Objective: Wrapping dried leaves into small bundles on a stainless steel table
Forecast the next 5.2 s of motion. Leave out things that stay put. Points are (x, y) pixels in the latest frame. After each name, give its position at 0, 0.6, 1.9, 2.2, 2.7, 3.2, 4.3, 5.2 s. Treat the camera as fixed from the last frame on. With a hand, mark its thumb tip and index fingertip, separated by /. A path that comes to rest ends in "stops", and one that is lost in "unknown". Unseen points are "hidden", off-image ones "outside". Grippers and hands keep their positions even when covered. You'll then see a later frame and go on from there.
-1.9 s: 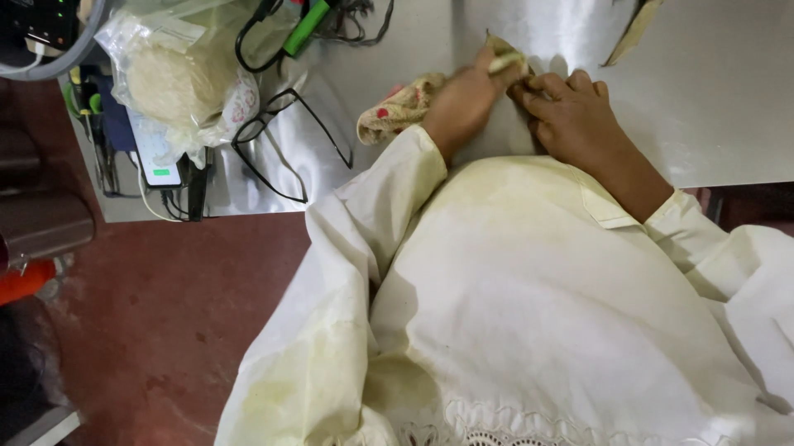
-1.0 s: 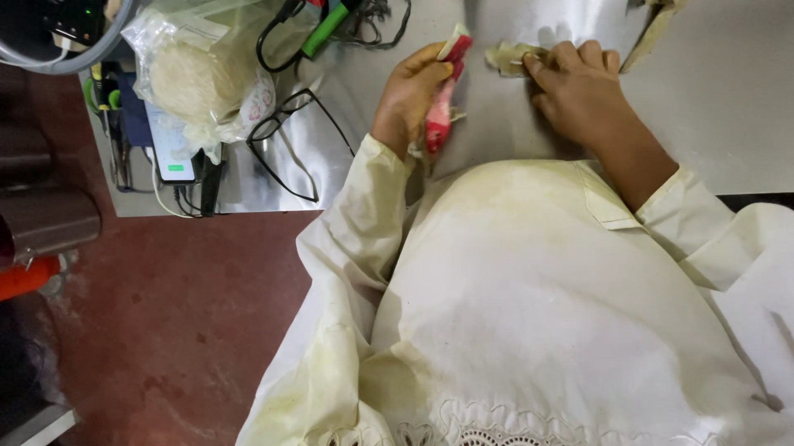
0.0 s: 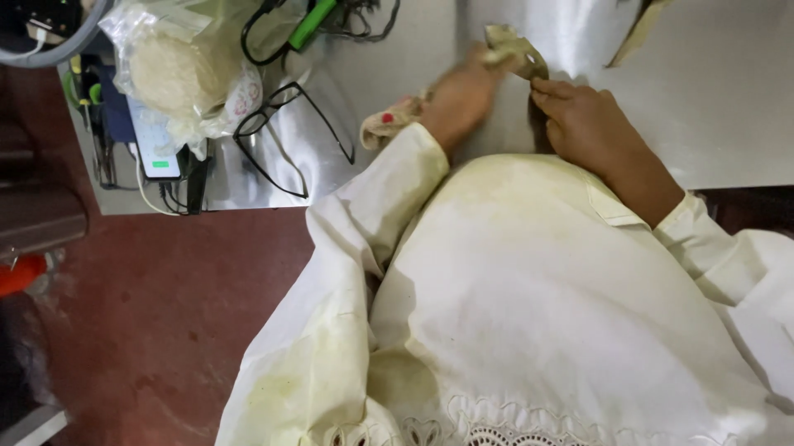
red and cream patterned cloth: (397, 118) (392, 112) (408, 96) (399, 99) (450, 72) (450, 94) stops
long dried leaf: (638, 31) (638, 31) (638, 31) (638, 31) (638, 31) (638, 31) (638, 31) (625, 14)
left hand: (486, 83)/(516, 56) (461, 70)/(493, 21) (518, 43)/(506, 25) (488, 30)/(484, 11) (451, 35)/(470, 10) (458, 50)/(464, 49) (457, 49)/(462, 42) (463, 46)/(454, 51)
right hand: (555, 119)/(531, 94) (557, 124)/(532, 98) (556, 126)/(530, 96) (557, 127)/(530, 100) (552, 126)/(535, 93) (526, 86)/(538, 52) outside (627, 19)/(627, 20)

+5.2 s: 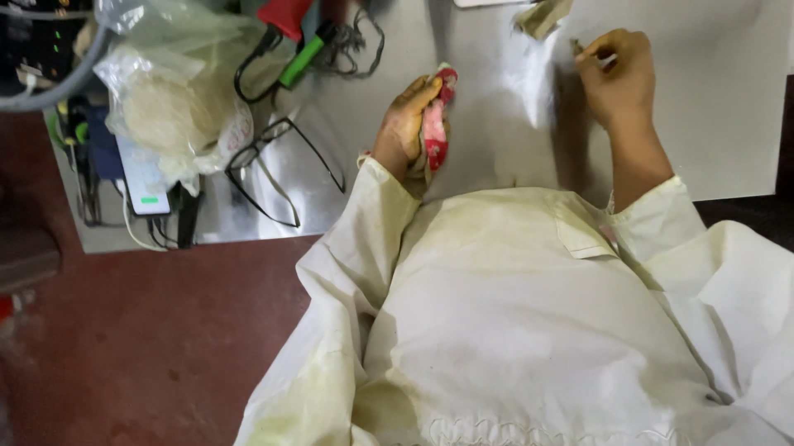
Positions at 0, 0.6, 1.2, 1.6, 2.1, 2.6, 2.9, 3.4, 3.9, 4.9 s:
red and cream patterned cloth: (435, 124) (513, 146) (532, 157) (515, 155) (486, 145) (486, 140) (481, 143) (478, 140) (438, 137) (460, 152)
long dried leaf: (586, 52) (545, 140) (546, 130) (527, 125) (516, 110) (509, 109) (505, 117) (502, 125) (502, 101) (494, 102)
left hand: (442, 81)/(435, 87) (540, 109)/(525, 101) (545, 125)/(532, 114) (526, 121)/(516, 109) (491, 111)/(501, 99) (500, 110)/(495, 95) (494, 111)/(491, 94) (490, 101)/(482, 97) (434, 88)/(433, 78) (470, 85)/(468, 82)
right hand: (587, 56)/(587, 57) (533, 110)/(541, 109) (550, 138)/(543, 129) (532, 129)/(537, 126) (521, 120)/(507, 118) (512, 115)/(502, 116) (512, 117)/(500, 118) (505, 124)/(503, 118) (529, 111)/(507, 100) (517, 162)/(496, 120)

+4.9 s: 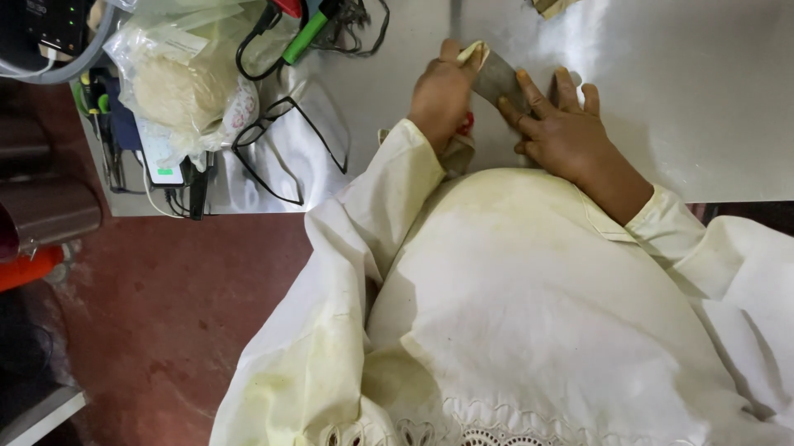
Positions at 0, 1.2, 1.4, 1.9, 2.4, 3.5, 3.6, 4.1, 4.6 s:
red and cream patterned cloth: (462, 134) (412, 117) (432, 109) (403, 122) (400, 127) (424, 106) (434, 96) (394, 126) (391, 130)
long dried leaf: (499, 82) (490, 86) (485, 77) (513, 80) (504, 72) (502, 73) (502, 72) (487, 67) (495, 85)
left hand: (474, 63)/(474, 59) (397, 89)/(415, 78) (442, 59)/(444, 79) (486, 94)/(505, 66) (473, 99)/(483, 73) (428, 56)/(428, 51) (441, 52)/(441, 59) (496, 70)/(502, 68) (469, 82)/(484, 58)
right hand: (518, 147)/(499, 102) (489, 133)/(494, 83) (500, 123)/(493, 89) (533, 133)/(509, 108) (534, 135)/(506, 105) (511, 100)/(508, 95) (505, 106)/(512, 96) (502, 102)/(500, 103) (501, 82)/(496, 85)

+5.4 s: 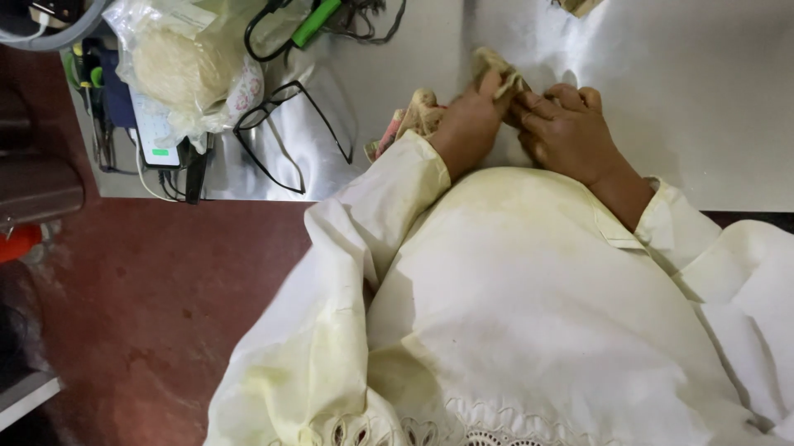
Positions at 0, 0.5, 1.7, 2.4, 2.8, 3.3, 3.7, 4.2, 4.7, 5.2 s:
red and cream patterned cloth: (409, 121) (403, 112) (395, 91) (405, 106) (401, 103) (408, 106) (453, 96) (453, 118) (461, 140) (474, 45)
long dried leaf: (506, 82) (507, 87) (501, 81) (504, 87) (502, 83) (503, 79) (500, 99) (519, 66) (502, 97) (500, 87)
left hand: (493, 100)/(503, 82) (480, 78)/(498, 60) (484, 48)/(478, 52) (509, 75)/(502, 67) (491, 54)/(484, 49) (503, 87)/(510, 69) (460, 67)/(482, 54) (467, 90)/(476, 79) (480, 66)/(481, 70) (483, 44)/(472, 61)
right hand: (526, 130)/(516, 112) (534, 131)/(515, 101) (532, 134)/(512, 100) (529, 134)/(503, 109) (528, 134)/(506, 105) (528, 132)/(499, 100) (526, 132)/(500, 97) (520, 129)/(512, 83) (525, 133)/(509, 116) (535, 143)/(506, 120)

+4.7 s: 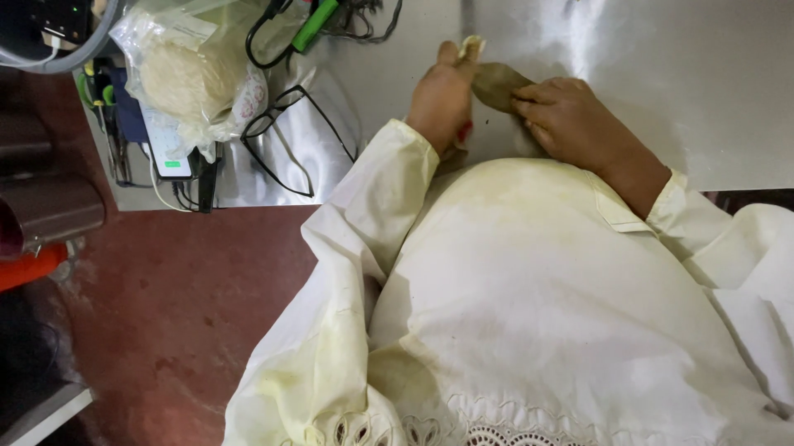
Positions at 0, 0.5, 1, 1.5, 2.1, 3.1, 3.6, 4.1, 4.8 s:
red and cream patterned cloth: (462, 134) (469, 36) (439, 127) (405, 118) (400, 125) (468, 111) (461, 108) (451, 108) (454, 109)
long dried leaf: (501, 87) (499, 77) (500, 81) (507, 69) (505, 72) (510, 80) outside hidden hidden
crumpled dried leaf: hidden hidden hidden hidden hidden outside outside (559, 0) (544, 30)
left hand: (476, 56)/(478, 61) (477, 33)/(468, 53) (450, 41)/(443, 28) (505, 98)/(519, 81) (493, 36)/(474, 51) (469, 68)/(475, 49) (464, 83)/(473, 75) (455, 79)/(462, 66) (459, 78)/(466, 66)
right hand: (526, 121)/(509, 105) (538, 132)/(507, 110) (529, 132)/(506, 107) (533, 137)/(506, 111) (538, 136)/(509, 107) (520, 115)/(521, 83) outside unknown

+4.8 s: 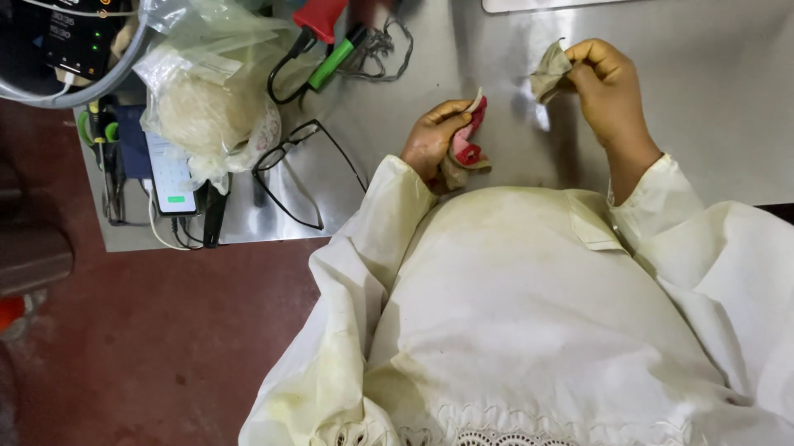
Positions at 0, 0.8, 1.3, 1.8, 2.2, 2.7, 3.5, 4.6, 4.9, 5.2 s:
red and cream patterned cloth: (466, 142) (485, 144) (479, 146) (483, 144) (474, 141) (428, 151) (420, 149) (474, 155) (418, 145) (416, 145)
crumpled dried leaf: (550, 71) (514, 113) (518, 115) (519, 112) (511, 122) (503, 115) (506, 121) (508, 131) stops
left hand: (472, 114)/(477, 103) (502, 102)/(499, 104) (506, 86)/(490, 85) (509, 89)/(492, 70) (499, 84)/(484, 67) (515, 140)/(516, 128) (511, 130)/(519, 128) (492, 110)/(507, 101) (506, 113)/(515, 98) (469, 146)/(516, 101)
right hand: (577, 70)/(563, 66) (521, 126)/(526, 105) (542, 133)/(522, 97) (536, 123)/(543, 121) (541, 139)/(511, 109) (516, 159)/(500, 103) (521, 159)/(504, 101) (537, 147)/(513, 126) (540, 149)/(526, 134) (538, 165)/(529, 151)

